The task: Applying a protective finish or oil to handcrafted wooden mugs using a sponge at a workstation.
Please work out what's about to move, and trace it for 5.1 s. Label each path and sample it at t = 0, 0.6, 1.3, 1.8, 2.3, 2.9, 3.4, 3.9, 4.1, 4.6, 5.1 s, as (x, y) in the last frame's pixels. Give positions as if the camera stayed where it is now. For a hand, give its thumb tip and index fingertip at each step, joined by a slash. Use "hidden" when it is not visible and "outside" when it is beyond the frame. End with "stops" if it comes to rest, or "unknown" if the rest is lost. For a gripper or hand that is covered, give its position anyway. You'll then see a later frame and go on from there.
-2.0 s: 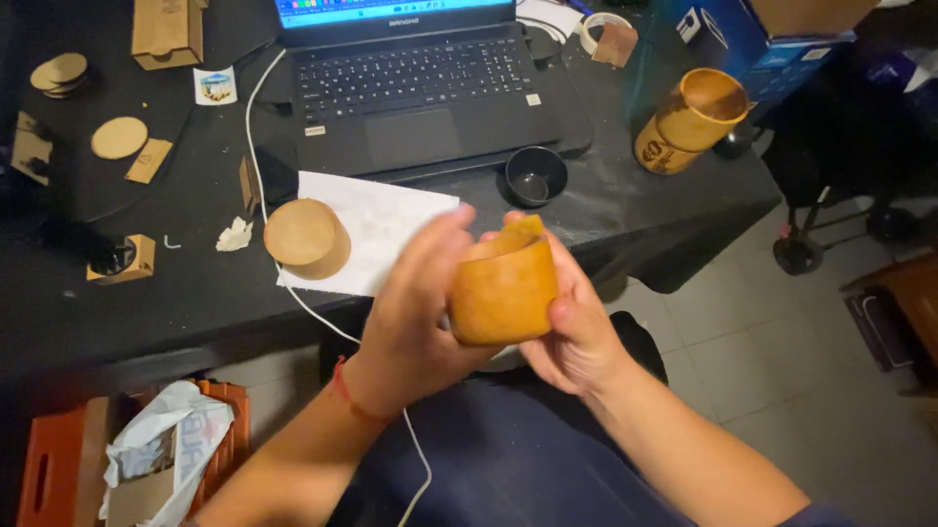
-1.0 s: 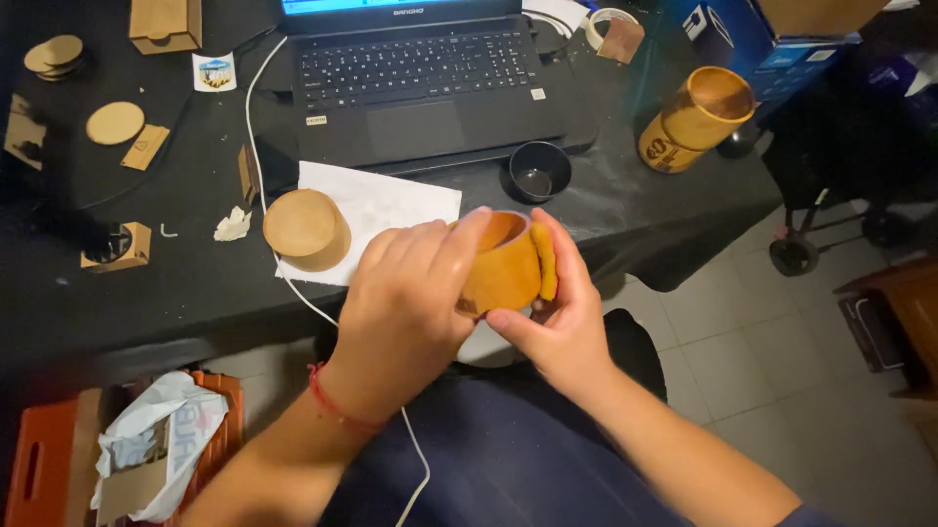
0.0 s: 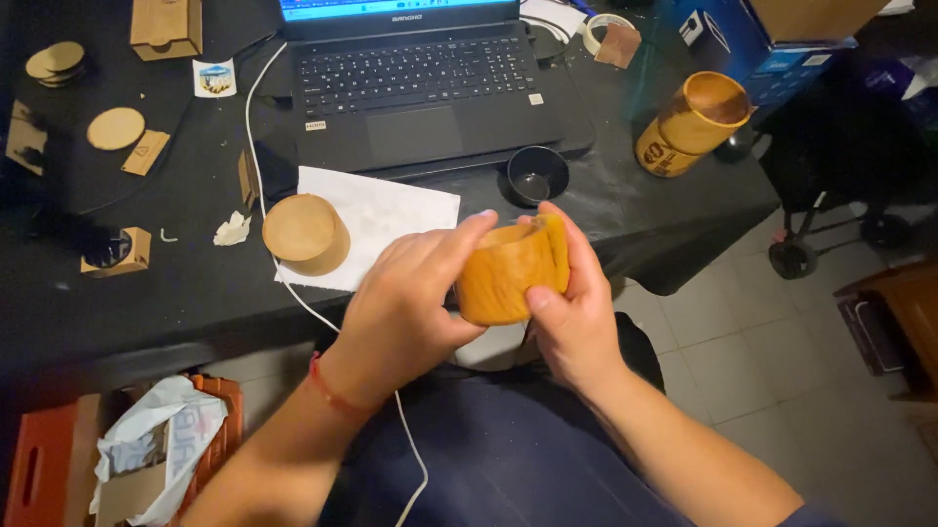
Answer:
amber wooden mug with engraved face: (506, 274) (502, 278) (511, 287) (496, 267) (517, 273) (520, 324) (494, 295) (494, 269) (483, 270) (584, 265) (755, 187)
yellow and pink sponge: (557, 250) (546, 250) (515, 229) (537, 284) (568, 288) (608, 294) (533, 284) (539, 310) (569, 339) (608, 317) (750, 236)
left hand: (491, 310)/(487, 221) (460, 303)/(480, 226) (516, 319)/(484, 231) (505, 302)/(481, 238) (520, 312)/(498, 231) (522, 340)/(491, 259) (507, 308)/(486, 235) (449, 273)/(480, 244) (501, 322)/(467, 226) (568, 346)/(536, 208) (388, 323)/(364, 274)
right hand: (534, 293)/(543, 210) (521, 296)/(534, 209) (569, 258)/(502, 230) (540, 303)/(540, 266) (591, 279)/(549, 218) (607, 336)/(636, 273) (552, 310)/(545, 307) (546, 300)/(533, 291) (583, 322)/(569, 289) (620, 302)/(619, 287) (761, 220)/(774, 208)

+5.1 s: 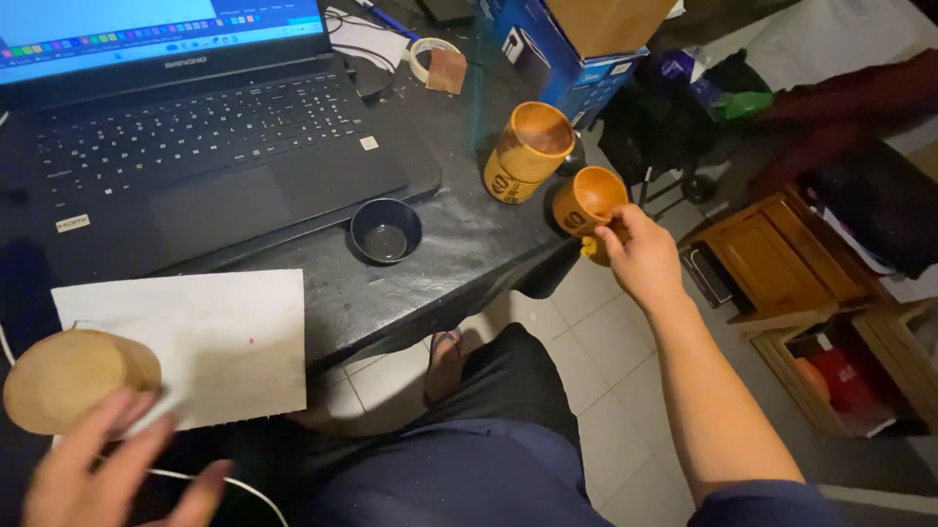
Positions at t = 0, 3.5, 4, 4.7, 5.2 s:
amber wooden mug with engraved face: (589, 202) (524, 202) stops
yellow and pink sponge: (595, 247) (491, 245) (480, 218) (599, 240) (512, 286)
pale wooden mug: (81, 382) (81, 382) (81, 382) (81, 382) (54, 387)
engraved wooden mug with darker interior: (535, 139) (530, 135) (506, 110) stops
yellowish engraved wooden mug: (511, 176) (506, 173) (487, 152) stops
right hand: (600, 232)/(608, 219) (494, 220)/(525, 188) (480, 196)/(505, 167) (602, 216)/(600, 201) (524, 272)/(507, 271)

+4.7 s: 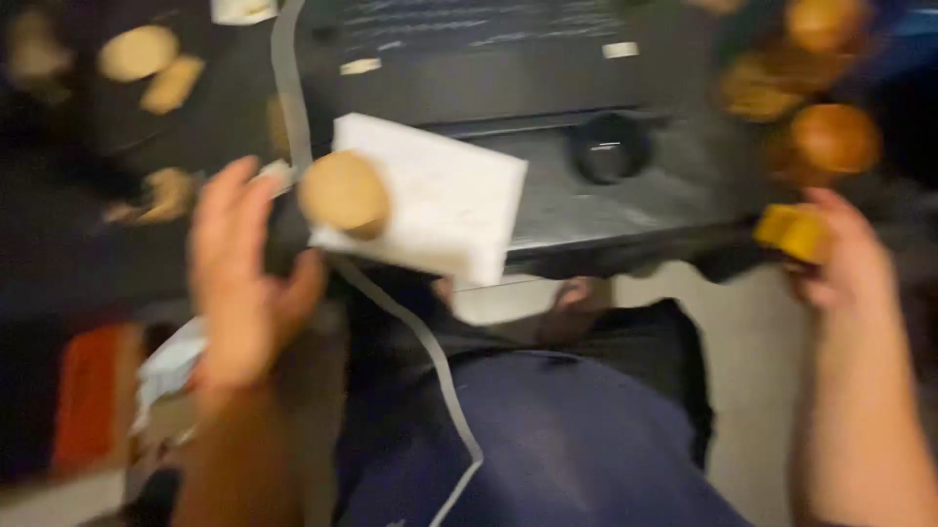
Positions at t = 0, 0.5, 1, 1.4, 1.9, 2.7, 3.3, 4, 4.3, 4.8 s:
yellow and pink sponge: (791, 233) (684, 249) (640, 270) (580, 299) (567, 266) (603, 223) (555, 236) (499, 252) (502, 264) (492, 276)
pale wooden mug: (346, 195) (293, 208) (338, 215) (403, 244) (512, 299) (442, 242) (458, 244) (486, 263) (492, 260) (504, 281)
left hand: (306, 249)/(277, 178) (341, 229)/(251, 139) (297, 190)/(358, 143) (328, 234)/(424, 180) (534, 336)/(502, 226) (449, 283)/(445, 194) (462, 264)/(467, 189) (506, 275)/(479, 197) (492, 278)/(490, 198) (501, 266)/(508, 223)
right hand: (810, 207)/(812, 189) (704, 238)/(684, 232) (662, 278)/(649, 255) (593, 325)/(597, 267) (558, 283)/(574, 253) (610, 236)/(623, 207) (497, 303)/(449, 232) (528, 245)/(517, 227) (518, 286)/(503, 248) (485, 291)/(509, 290)

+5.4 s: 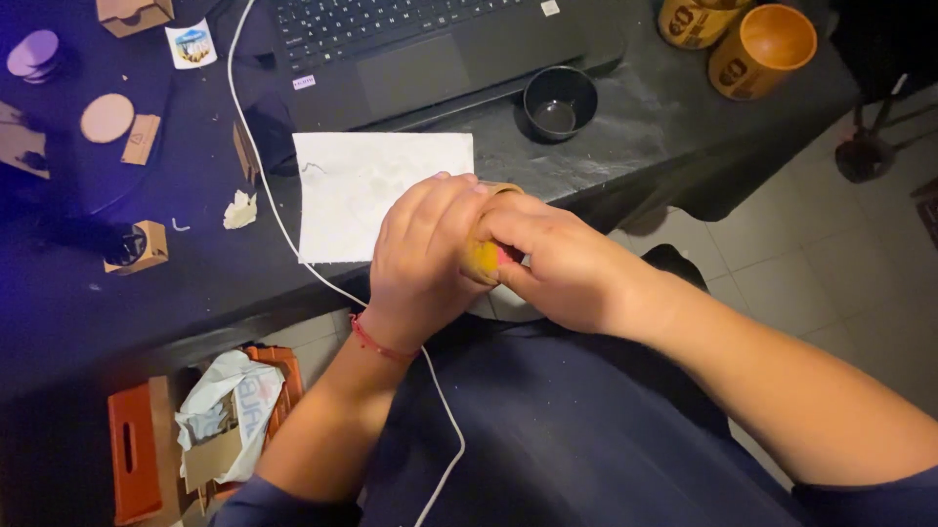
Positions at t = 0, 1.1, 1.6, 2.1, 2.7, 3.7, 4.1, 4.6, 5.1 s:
yellow and pink sponge: (488, 258) (445, 189) (432, 173) (421, 182) (407, 191) (458, 193) (474, 208) (488, 226) (482, 221)
pale wooden mug: (491, 233) (442, 199) (407, 191) (410, 197) (414, 200) (418, 222) (429, 216) (446, 221) (468, 229)
left hand: (518, 249)/(484, 187) (489, 242)/(405, 155) (454, 238)/(364, 145) (456, 222)/(352, 152) (441, 216)/(357, 151) (469, 222)/(392, 172) (483, 233)/(399, 170) (472, 226)/(416, 177) (492, 244)/(439, 184)
right hand: (484, 265)/(472, 246) (493, 185)/(425, 188) (488, 170)/(404, 170) (454, 167)/(388, 182) (433, 194)/(400, 188) (493, 210)/(469, 158) (502, 210)/(510, 166) (509, 258)/(520, 220) (489, 256)/(517, 217)

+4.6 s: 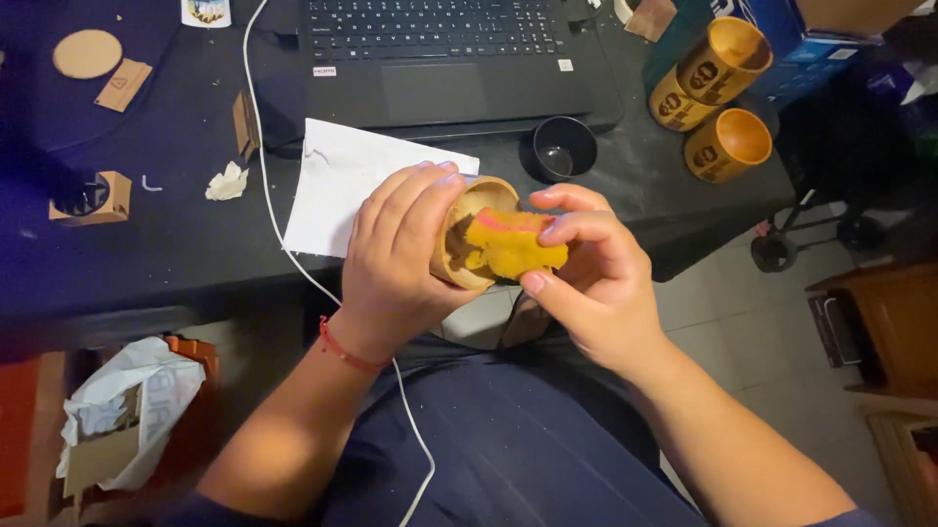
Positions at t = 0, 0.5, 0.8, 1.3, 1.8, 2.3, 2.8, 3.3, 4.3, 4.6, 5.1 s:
yellow and pink sponge: (514, 244) (507, 239) (491, 251) (511, 259) (522, 253) (504, 309) (522, 264) (606, 314) (513, 298) (525, 299) (547, 302)
pale wooden mug: (473, 233) (494, 245) (485, 249) (503, 256) (488, 272) (491, 279) (495, 275) (494, 284) (497, 297) (503, 322) (504, 297)
left hand: (495, 242)/(456, 186) (514, 263)/(474, 197) (519, 279)/(474, 199) (521, 283)/(510, 220) (513, 331)/(494, 253) (478, 331)/(504, 222) (503, 344)/(499, 219) (444, 263)/(517, 242) (476, 288)/(523, 252) (488, 322)/(531, 279) (500, 304)/(524, 251)
right hand: (528, 278)/(548, 244) (504, 274)/(544, 242) (523, 273)/(499, 233) (502, 240)/(511, 259) (520, 247)/(501, 248) (522, 311)/(521, 324) (518, 273)/(527, 272) (650, 352)/(630, 334) (545, 340)/(542, 329) (531, 379)/(569, 386) (522, 334)/(512, 332)

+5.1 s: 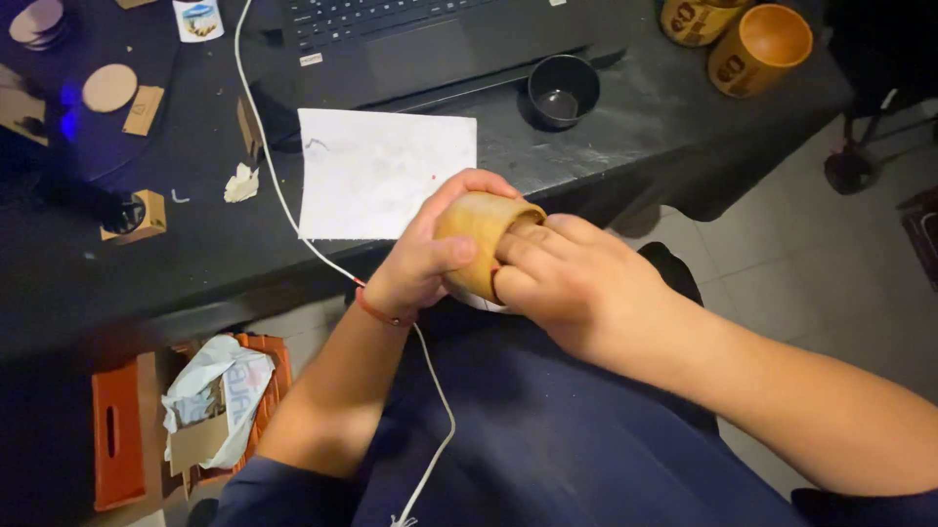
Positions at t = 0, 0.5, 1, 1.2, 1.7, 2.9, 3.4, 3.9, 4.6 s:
yellow and pink sponge: (534, 246) (557, 246) (542, 266) (540, 247) (564, 235) (566, 229) (556, 249) (519, 295) (534, 234)
pale wooden mug: (488, 246) (478, 227) (478, 229) (478, 229) (490, 230) (497, 222) (495, 227) (496, 235) (476, 208)
left hand: (478, 252)/(510, 197) (459, 250)/(494, 171) (467, 288)/(486, 169) (464, 278)/(491, 170) (532, 300)/(502, 202) (531, 295)/(493, 178) (518, 222)/(486, 139) (492, 279)/(496, 165) (416, 196)/(493, 167)
right hand: (515, 282)/(505, 281) (609, 265)/(601, 269) (563, 276)/(578, 260) (560, 277)/(573, 280) (570, 243)/(581, 244) (551, 245)/(591, 259) (528, 254)/(579, 274) (512, 318)/(527, 320) (551, 247)/(589, 234)

